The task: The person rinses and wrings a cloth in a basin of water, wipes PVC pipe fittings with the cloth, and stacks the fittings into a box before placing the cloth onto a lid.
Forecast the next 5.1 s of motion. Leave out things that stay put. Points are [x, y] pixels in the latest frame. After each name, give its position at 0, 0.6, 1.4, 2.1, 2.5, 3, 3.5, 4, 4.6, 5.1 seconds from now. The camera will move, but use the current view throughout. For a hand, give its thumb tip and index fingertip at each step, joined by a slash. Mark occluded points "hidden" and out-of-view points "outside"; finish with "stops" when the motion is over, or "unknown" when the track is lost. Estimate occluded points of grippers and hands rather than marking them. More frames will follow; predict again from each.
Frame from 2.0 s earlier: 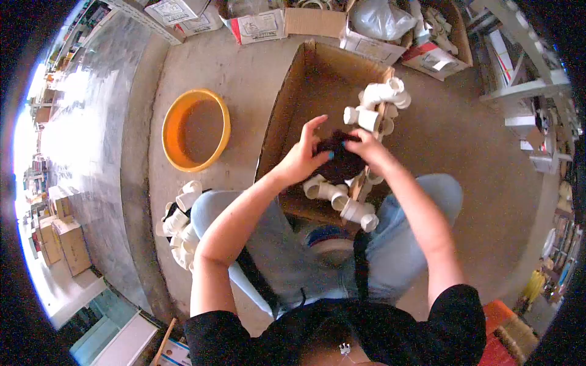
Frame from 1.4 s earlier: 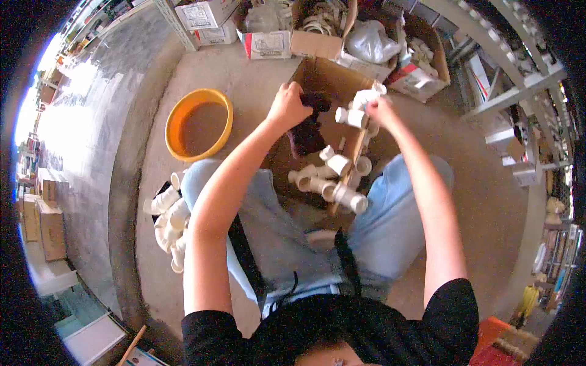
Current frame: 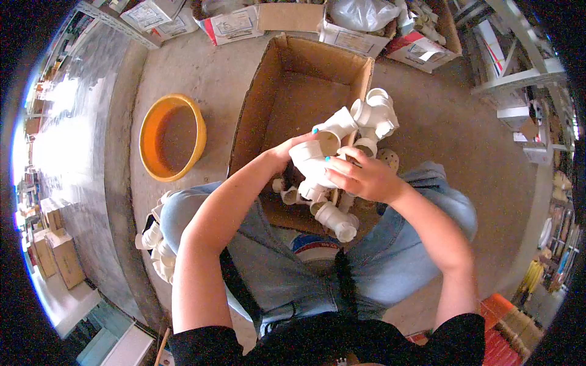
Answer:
dark maroon cloth: [292, 172] [290, 154] [267, 93] [311, 105] [300, 126] [286, 95] [325, 108] [290, 128] [307, 174] [316, 171]
bunch of white PVC trap fittings: [343, 135] [336, 126] [342, 116] [341, 120] [326, 130] [332, 118] [345, 127] [332, 139] [329, 127] [344, 129]
left hand: [314, 130]/[329, 143] [306, 127]/[317, 123] [240, 79]/[250, 92] [325, 132]/[298, 99] [302, 122]/[312, 114] [314, 112]/[296, 95] [331, 134]/[320, 96] [289, 95]/[306, 113] [333, 153]/[333, 124] [335, 153]/[332, 114]
right hand: [343, 183]/[328, 172] [343, 179]/[335, 158] [346, 111]/[366, 91] [327, 132]/[332, 99] [340, 147]/[337, 110] [340, 126]/[344, 89] [326, 134]/[331, 100] [329, 142]/[320, 124] [351, 126]/[343, 98] [354, 161]/[358, 93]

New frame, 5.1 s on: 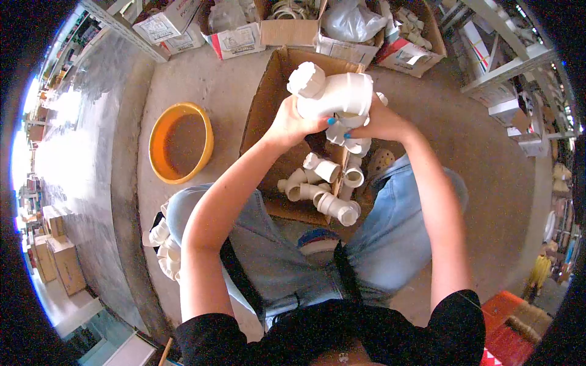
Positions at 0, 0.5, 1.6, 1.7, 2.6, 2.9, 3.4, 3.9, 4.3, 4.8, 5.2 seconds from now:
dark maroon cloth: [317, 143] [322, 112] [279, 121] [279, 121] [291, 126] [297, 115] [289, 129] [295, 173] [285, 187] [294, 182] [304, 176]
bunch of white PVC trap fittings: [337, 105] [341, 66] [290, 87] [293, 90] [302, 98] [309, 94] [315, 103] [323, 132] stops
bunch of white PVC trap fittings: [323, 187] [323, 187] [323, 187] [323, 187] [323, 187] [323, 187] [323, 187] [323, 187] [327, 190] [334, 199] [333, 179]
left hand: [332, 124]/[328, 99] [330, 83]/[325, 66] [281, 89]/[280, 87] [284, 97]/[279, 93] [291, 109]/[273, 110] [296, 99]/[294, 93] [294, 119]/[292, 115] [311, 171]/[314, 160] [315, 207]/[327, 190] [323, 206]/[322, 180] [319, 185]/[309, 160]
right hand: [349, 140]/[348, 86] [349, 74]/[374, 36] [301, 90]/[312, 79] [305, 94]/[315, 84] [305, 102]/[323, 89] [310, 93]/[325, 78] [313, 113]/[315, 104] [332, 162]/[333, 158] [345, 226]/[335, 196] [329, 198]/[335, 180] [347, 172]/[342, 156]

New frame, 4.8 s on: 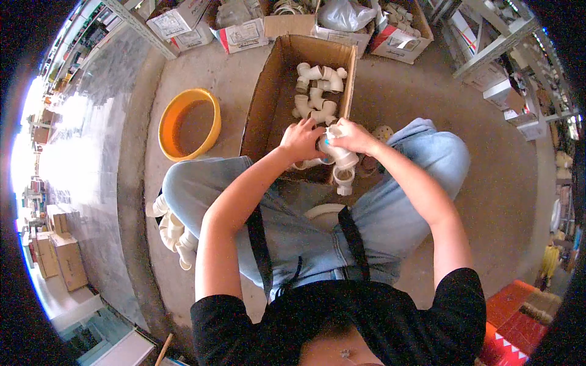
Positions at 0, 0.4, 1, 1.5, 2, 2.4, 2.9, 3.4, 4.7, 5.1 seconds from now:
dark maroon cloth: [296, 127] [305, 115] [278, 93] hidden hidden hidden hidden [270, 76] [289, 58] [313, 91]
bunch of white PVC trap fittings: [318, 91] [318, 91] [318, 91] [318, 91] [318, 80] [321, 88] [318, 89] [315, 78] [307, 84] [332, 77]
bunch of white PVC trap fittings: [335, 156] [332, 126] [293, 85] [291, 104] [293, 107] [296, 99] [291, 105] [287, 64] stops
left hand: [324, 155]/[323, 130] [319, 123]/[309, 100] [286, 71]/[268, 58] [283, 111]/[269, 105] [283, 117]/[276, 111] [289, 108]/[283, 96] [287, 124]/[278, 119] [254, 65]/[264, 62] [293, 57]/[289, 53] [318, 92]/[315, 86]
right hand: [329, 143]/[334, 130] [342, 105]/[337, 97] [319, 97]/[313, 84] [301, 135]/[297, 123] [319, 109]/[327, 108] [322, 110]/[326, 111] [315, 113]/[321, 114] [320, 77]/[322, 75] [308, 73]/[307, 68] [331, 56]/[342, 53]

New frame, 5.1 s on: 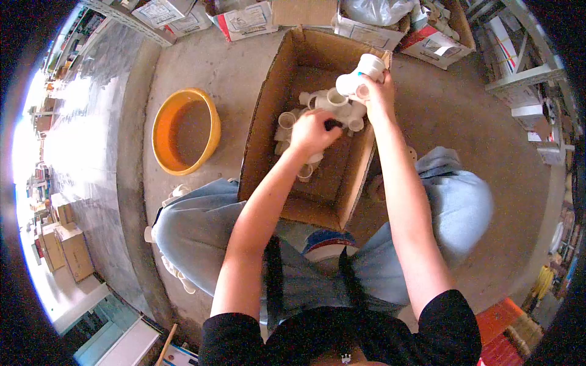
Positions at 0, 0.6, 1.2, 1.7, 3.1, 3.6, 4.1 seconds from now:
dark maroon cloth: [331, 125] [287, 161] [306, 137] [327, 110] [387, 185] [363, 179] [352, 188]
bunch of white PVC trap fittings: [355, 90] [342, 89] stops
bunch of white PVC trap fittings: [295, 142] [303, 136] [299, 111] [308, 102] [292, 108] stops
left hand: [339, 129]/[334, 116] [298, 145]/[292, 143] [303, 124]/[289, 103] [332, 94]/[318, 68] [367, 167]/[363, 149] [345, 168]/[346, 154] [302, 168]/[291, 153]
right hand: [360, 75]/[374, 66] [311, 112]/[317, 111] [306, 106]/[317, 91] [334, 98]/[351, 83] [398, 161]/[395, 153] [380, 184]/[385, 159] [362, 164]/[380, 144]

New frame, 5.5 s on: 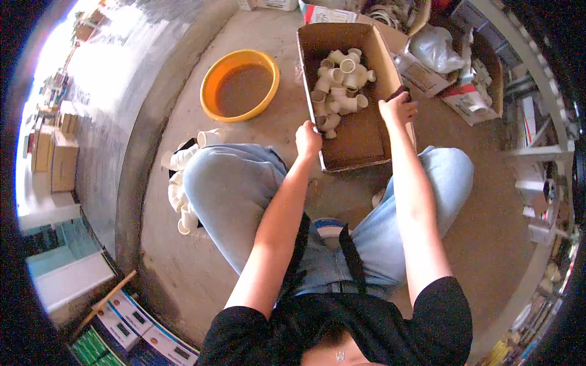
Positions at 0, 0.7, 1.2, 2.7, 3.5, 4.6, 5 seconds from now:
loop of white PVC elbow fittings: [182, 199] [182, 199] [182, 199] [212, 205] [206, 213] [155, 222] [135, 178]
left hand: [314, 133]/[314, 127] [233, 131]/[218, 128] [252, 105]/[247, 100] [194, 216]/[177, 208] [192, 226]/[176, 217] [116, 255]/[104, 219] [84, 210]/[73, 163]
right hand: [383, 101]/[409, 93] [266, 133]/[267, 129] [272, 127]/[270, 123] [201, 195]/[197, 162] [183, 227]/[179, 211] [135, 209]/[138, 202] [112, 151]/[116, 143]

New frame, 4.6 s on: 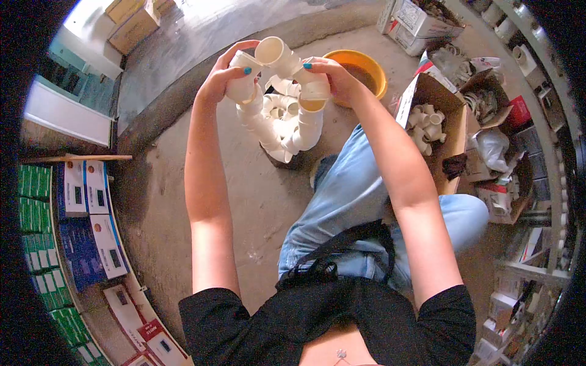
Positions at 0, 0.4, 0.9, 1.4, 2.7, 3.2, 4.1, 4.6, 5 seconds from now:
large open cardboard box: [433, 135] [433, 135] [433, 135] [433, 135] [440, 135] [438, 136] [428, 132] [417, 122] [415, 124]
loop of white PVC elbow fittings: [280, 96] [326, 54] [413, 48] [452, 94] [437, 159] [421, 166] [405, 154] stops
left hand: [245, 74]/[260, 45] [306, 15]/outside [439, 18]/outside [469, 77]/[470, 53] [428, 133]/[427, 130] [422, 158]/[433, 145] [390, 149]/[389, 148] [364, 133]/[366, 129] [354, 140]/[359, 129]
right hand: [307, 66]/[296, 68] [370, 26]/[354, 24] [456, 39]/[444, 34] [490, 89]/[479, 82] [454, 147]/[458, 150] [429, 154]/[443, 151] [385, 167]/[387, 168] [366, 139]/[368, 140] [363, 134]/[369, 124]

